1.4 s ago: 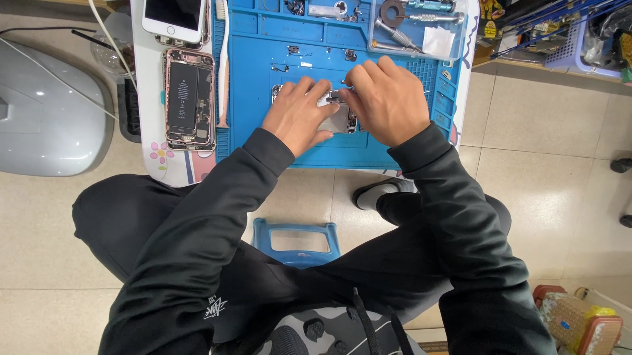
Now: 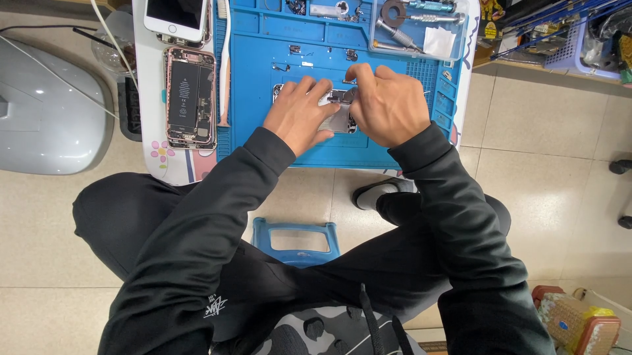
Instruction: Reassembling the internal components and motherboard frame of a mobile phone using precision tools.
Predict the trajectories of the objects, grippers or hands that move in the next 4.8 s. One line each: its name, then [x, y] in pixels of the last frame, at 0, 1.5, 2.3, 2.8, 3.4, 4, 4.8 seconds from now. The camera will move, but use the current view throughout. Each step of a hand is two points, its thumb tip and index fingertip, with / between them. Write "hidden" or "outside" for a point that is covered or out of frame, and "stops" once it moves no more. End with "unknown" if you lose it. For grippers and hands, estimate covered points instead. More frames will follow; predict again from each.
silver precision screwdriver: [349, 96] [355, 93] [433, 34] [431, 38] stops
curved metal tweezers: hidden hidden [405, 114] [405, 114] [403, 118] [445, 105] [441, 95]
right hand: [363, 91]/[355, 77] [361, 96]/[359, 86] [428, 37]/[433, 29] [432, 39]/[432, 31] [419, 109]/[416, 103] [422, 106]/[428, 100] [432, 98]/[433, 91]

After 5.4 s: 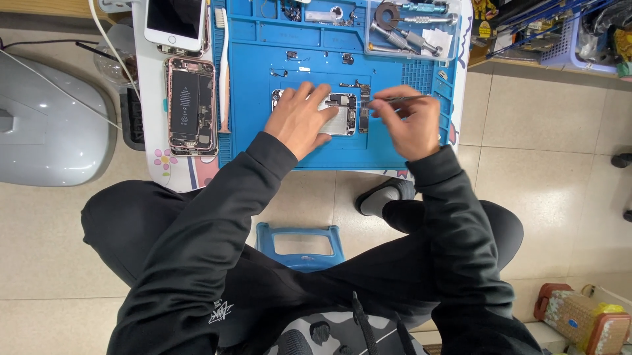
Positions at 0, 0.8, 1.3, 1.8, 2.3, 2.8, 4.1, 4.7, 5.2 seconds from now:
curved metal tweezers: [397, 101] [362, 102] [362, 102] [364, 100] [367, 100] [391, 95] [400, 115] [397, 117] [396, 119]
left hand: [326, 136]/[333, 113] [326, 135]/[333, 112] [325, 135]/[333, 111] [326, 136]/[333, 113] [325, 136]/[332, 113] [339, 105]/[341, 101] [342, 98]/[348, 98] stops
right hand: [374, 101]/[374, 97] [350, 99]/[350, 99] [348, 101]/[349, 100] [350, 99]/[349, 99] [351, 98]/[349, 100] [368, 94]/[364, 102] [366, 102]/[365, 103] [364, 104]/[361, 105] [365, 107]/[360, 106]

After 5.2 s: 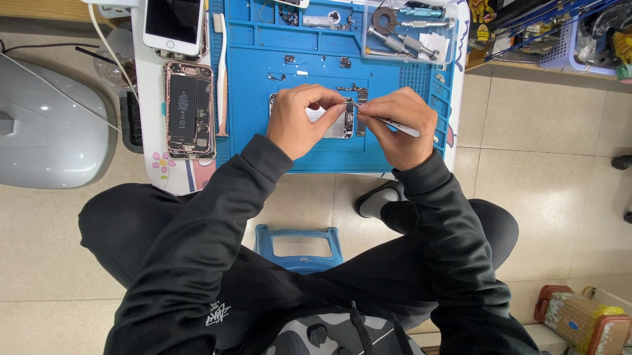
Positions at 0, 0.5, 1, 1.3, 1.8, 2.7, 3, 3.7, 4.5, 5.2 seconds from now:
curved metal tweezers: [392, 123] [436, 82] [412, 75] [410, 76] [410, 85] [354, 111] [357, 110] stops
left hand: [340, 105]/[345, 103] [323, 113]/[323, 102] [323, 114]/[318, 105] [322, 114]/[320, 105] [322, 115]/[320, 105] [322, 115]/[317, 109] [324, 115]/[319, 109] [324, 116]/[320, 107] [324, 116]/[321, 106] [321, 111]/[314, 109]
right hand: [360, 111]/[356, 110] [415, 72]/[414, 69] [398, 67]/[398, 63] [396, 69]/[396, 64] [391, 78]/[391, 74] [345, 111]/[342, 107] [348, 109]/[345, 104] [352, 108]/[348, 104] [346, 108]/[344, 104] [344, 109]/[342, 103]

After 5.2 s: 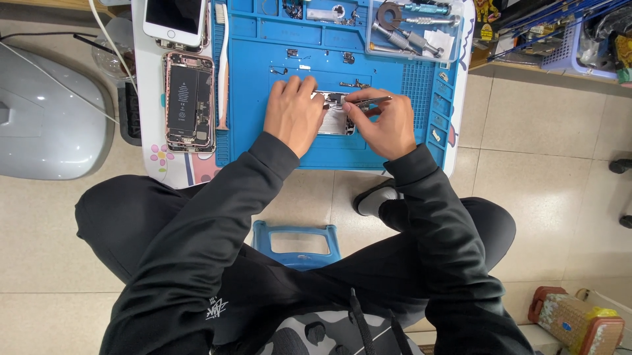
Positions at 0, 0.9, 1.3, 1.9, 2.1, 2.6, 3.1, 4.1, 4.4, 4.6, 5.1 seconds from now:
curved metal tweezers: [364, 103] [373, 111] [432, 103] [429, 82] [424, 80] [372, 58] [248, 25] [213, 35] [278, 55] [372, 80] [419, 116]
small metal bracket: [327, 106] [345, 109] [396, 87] [383, 68] [378, 62] [366, 46] [332, 40] [264, 27] stops
left hand: [324, 107]/[317, 105] [339, 111]/[335, 114] [343, 124]/[341, 111] [332, 126]/[337, 107] [331, 126]/[337, 107] [333, 126]/[337, 108] [332, 126]/[331, 111] [334, 141]/[336, 111] [333, 142]/[342, 104] [331, 137]/[338, 109] [330, 132]/[335, 111]
right hand: [348, 105]/[346, 98] [352, 110]/[355, 108] [408, 90]/[407, 85] [424, 66]/[421, 72] [418, 68]/[417, 71] [375, 48]/[374, 53] [286, 24]/[283, 30] [290, 26]/[275, 25] [351, 43]/[348, 36] [398, 66]/[390, 59] [394, 133]/[395, 96]

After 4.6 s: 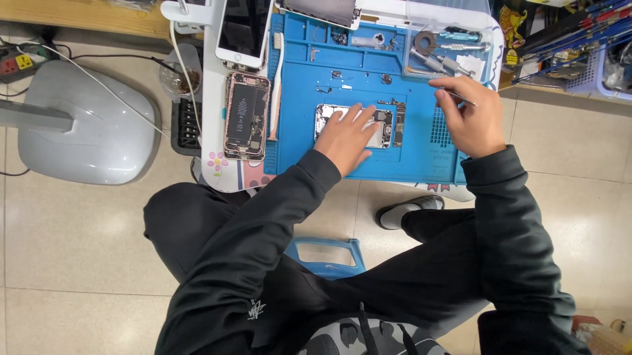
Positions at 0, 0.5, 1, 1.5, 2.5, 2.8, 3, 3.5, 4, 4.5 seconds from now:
silver precision screwdriver: [454, 66] [454, 66] [454, 66] [453, 66] [456, 97] [415, 116] [414, 116] [405, 115] [404, 115] [401, 118]
curved metal tweezers: [456, 95] [482, 125] [482, 113] stops
right hand: [437, 88]/[430, 82] [430, 149]/[431, 115] [432, 120]/[432, 108] [453, 63]/[457, 58] [446, 94]/[452, 94] [407, 115]/[410, 112] [403, 117]/[406, 115] [395, 116]/[395, 114] [393, 118]/[394, 115] [390, 117]/[394, 115]

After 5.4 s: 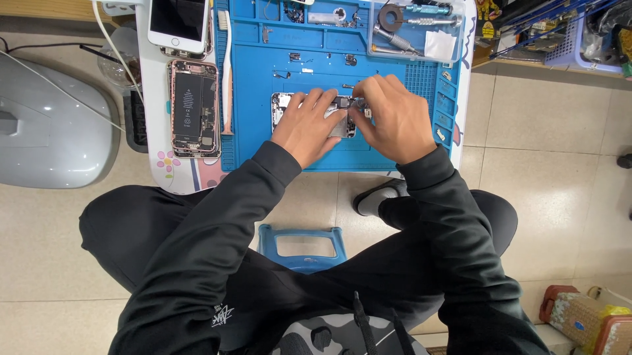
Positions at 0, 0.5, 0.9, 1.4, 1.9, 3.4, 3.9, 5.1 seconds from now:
silver precision screwdriver: [357, 103] [358, 103] [358, 102] [359, 99] [371, 96] [395, 93] [410, 81] [426, 44]
left hand: [337, 137]/[342, 114] [337, 136]/[342, 113] [337, 137]/[342, 114] [337, 138]/[342, 115] [340, 136]/[338, 111] [342, 112]/[336, 111] [342, 110]/[338, 114] [345, 118]/[340, 126]
right hand: [354, 105]/[358, 97] [363, 94]/[359, 89] [364, 96]/[358, 89] [360, 92]/[359, 91] [362, 99]/[367, 88] [391, 95]/[395, 80] [404, 83]/[412, 66] [427, 52]/[428, 45]

